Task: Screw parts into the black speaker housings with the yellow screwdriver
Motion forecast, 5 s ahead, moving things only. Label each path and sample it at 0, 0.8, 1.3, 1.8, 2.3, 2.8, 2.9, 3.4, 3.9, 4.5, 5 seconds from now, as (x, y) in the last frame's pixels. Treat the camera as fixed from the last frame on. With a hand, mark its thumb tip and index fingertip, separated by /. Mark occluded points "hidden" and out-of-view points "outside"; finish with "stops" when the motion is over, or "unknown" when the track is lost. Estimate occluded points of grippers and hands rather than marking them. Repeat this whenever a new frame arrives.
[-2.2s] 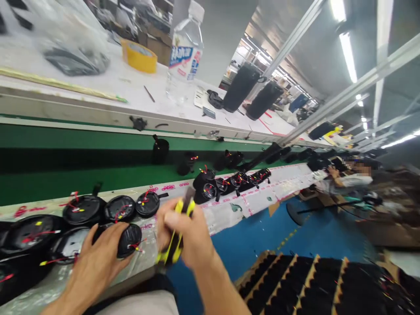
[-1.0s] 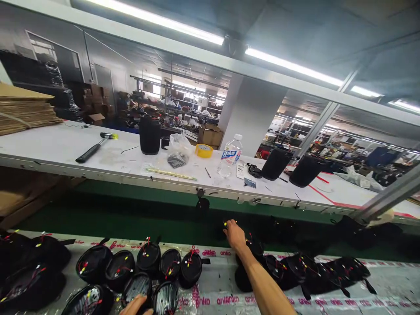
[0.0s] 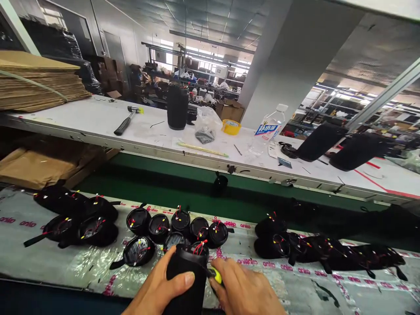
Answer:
yellow and black utility knife: (216, 276) (214, 280) (207, 296) (209, 303) (221, 282) (239, 294) (237, 298) (214, 285) (228, 309) (235, 272) (229, 235)
black speaker housing with wires: (186, 282) (183, 291) (181, 291) (183, 299) (181, 302) (177, 305) (173, 306) (181, 299) (219, 280) (220, 261) (220, 261)
black speaker housing with wires: (220, 184) (220, 184) (220, 184) (220, 184) (220, 184) (220, 184) (220, 184) (220, 184) (220, 184) (220, 184) (205, 186)
left hand: (184, 269)/(180, 245) (183, 292)/(194, 266) (193, 295)/(193, 266) (193, 301)/(190, 272) (183, 313)/(193, 260) (179, 306)/(186, 258) (179, 310)/(193, 262) outside/(188, 274) (177, 278)/(182, 269) (205, 306)/(219, 280) unknown
right hand: (216, 277)/(211, 269) (213, 288)/(205, 273) (209, 292)/(208, 295) (214, 308)/(213, 312) (206, 291)/(206, 284) (229, 273)/(227, 262) (230, 273)/(222, 264) (201, 302)/(199, 276) outside/(228, 306) (231, 267)/(229, 264) (204, 186)/(205, 182)

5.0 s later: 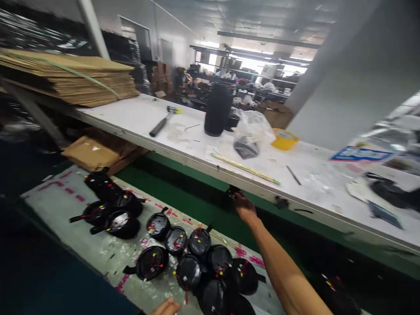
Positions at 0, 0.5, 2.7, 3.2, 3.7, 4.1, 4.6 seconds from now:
yellow and black utility knife: (262, 290) (259, 240) outside outside outside outside outside
black speaker housing with wires: (231, 198) (232, 232) hidden hidden hidden hidden hidden
right hand: (231, 201)/(234, 196) (252, 238)/(250, 233) outside outside outside outside outside

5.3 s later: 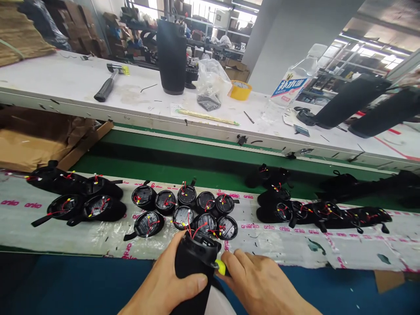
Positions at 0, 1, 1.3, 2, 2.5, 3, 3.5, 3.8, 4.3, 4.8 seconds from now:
yellow and black utility knife: (220, 267) (220, 270) (219, 273) (218, 274) (221, 271) (218, 270) (232, 256) (217, 261) (216, 263) (215, 265)
black speaker housing with wires: (194, 270) (194, 270) (192, 272) (193, 270) (195, 269) (195, 273) (190, 274) (186, 272) (189, 269) (184, 271)
left hand: (206, 274)/(201, 234) (205, 277)/(196, 232) (205, 276)/(196, 232) (202, 274)/(190, 233) (208, 272)/(193, 234) (210, 271)/(194, 233) (199, 257)/(191, 232) (180, 245)/(180, 232) (166, 247)/(186, 228) (188, 264)/(190, 229)
right hand: (227, 269)/(226, 269) (235, 277)/(226, 267) (227, 272)/(223, 270) (240, 281)/(227, 267) (241, 280)/(228, 262) (239, 284)/(230, 276) (226, 256)/(227, 261) (203, 269)/(209, 255) (212, 269)/(199, 249) unknown

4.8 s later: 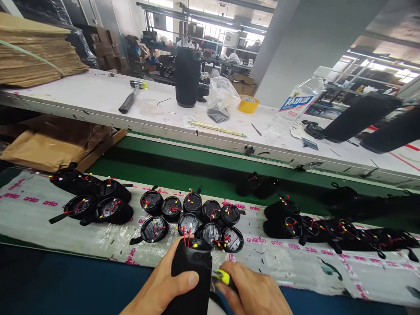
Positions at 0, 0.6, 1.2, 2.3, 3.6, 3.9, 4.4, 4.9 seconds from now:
yellow and black utility knife: (221, 275) (220, 277) (219, 280) (215, 275) (215, 271) (209, 272) (207, 270) (205, 269)
black speaker housing with wires: (191, 277) (193, 280) (194, 282) (192, 276) (188, 280) (186, 277) (184, 272) (184, 271)
left hand: (196, 270)/(197, 236) (204, 280)/(195, 234) (205, 280)/(193, 236) (205, 271)/(192, 234) (195, 258)/(185, 229) (198, 262)/(185, 232) (196, 257)/(178, 232) (199, 257)/(180, 232)

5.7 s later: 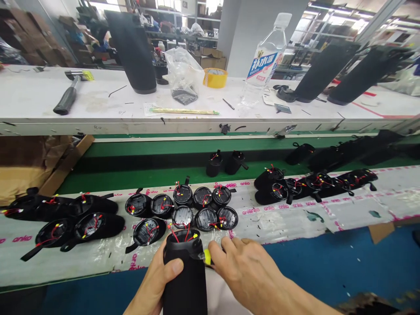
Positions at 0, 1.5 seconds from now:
yellow and black utility knife: (207, 257) (193, 261)
black speaker housing with wires: (184, 271) (174, 269)
left hand: (182, 255)/(183, 229) (173, 254)/(164, 233)
right hand: (222, 259)/(217, 257) (192, 265)/(197, 264)

